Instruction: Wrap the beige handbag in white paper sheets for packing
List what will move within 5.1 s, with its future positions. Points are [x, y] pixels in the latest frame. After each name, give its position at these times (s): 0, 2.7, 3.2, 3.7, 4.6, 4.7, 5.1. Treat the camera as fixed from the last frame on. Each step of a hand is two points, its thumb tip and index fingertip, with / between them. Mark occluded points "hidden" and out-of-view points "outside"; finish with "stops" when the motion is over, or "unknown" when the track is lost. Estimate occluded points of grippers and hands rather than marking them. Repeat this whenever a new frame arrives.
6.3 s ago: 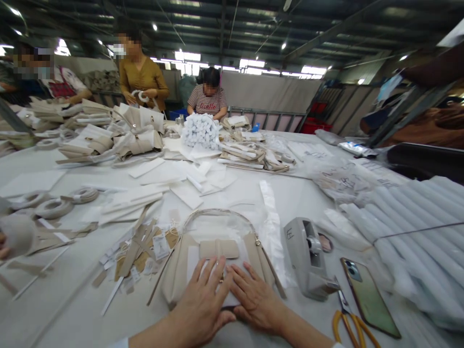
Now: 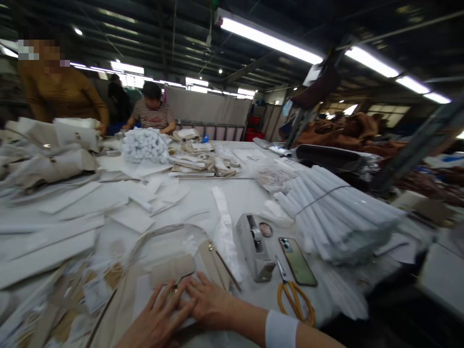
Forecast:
white rectangular padding sheet: hidden [138, 207] [156, 233] [176, 263] [161, 290] [161, 288] [172, 272]

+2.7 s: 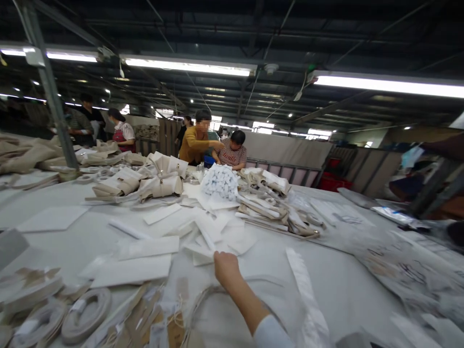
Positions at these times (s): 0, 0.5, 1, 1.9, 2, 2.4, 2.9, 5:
white rectangular padding sheet: [207, 254] [219, 302] outside outside outside outside outside outside

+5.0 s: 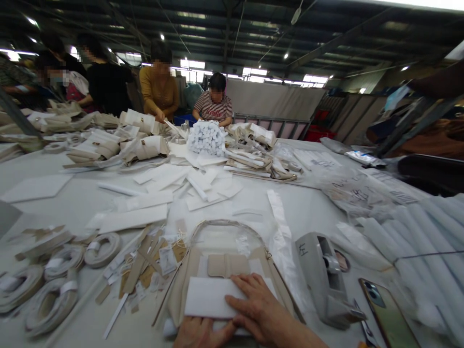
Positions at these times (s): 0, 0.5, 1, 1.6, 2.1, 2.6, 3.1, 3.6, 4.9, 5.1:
translucent wrapping strip: hidden hidden hidden hidden hidden [243, 226] [258, 262] [258, 274] [260, 290] [262, 291]
right hand: [237, 321]/[229, 305] [239, 319]/[228, 304] [237, 321]/[227, 305] [252, 312]/[241, 294] [254, 306]/[240, 290] [245, 231]/[238, 223] [264, 254]/[259, 260] [268, 289]/[262, 293] [274, 332]/[257, 327] [274, 335]/[257, 327]

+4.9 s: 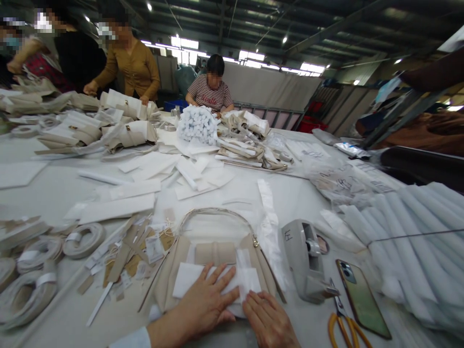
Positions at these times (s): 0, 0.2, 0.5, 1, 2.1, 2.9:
translucent wrapping strip: [246, 274] [247, 274] [248, 278] [244, 267] [250, 297] [252, 294]
left hand: [233, 319]/[241, 287] [228, 321]/[242, 283] [231, 320]/[246, 289] [231, 317]/[246, 288] [244, 318]/[247, 292] [245, 315]/[247, 291]
right hand: [257, 310]/[241, 307] [256, 314]/[241, 307] [256, 324]/[244, 319] [243, 282]/[236, 266] outside [266, 342]/[250, 342]

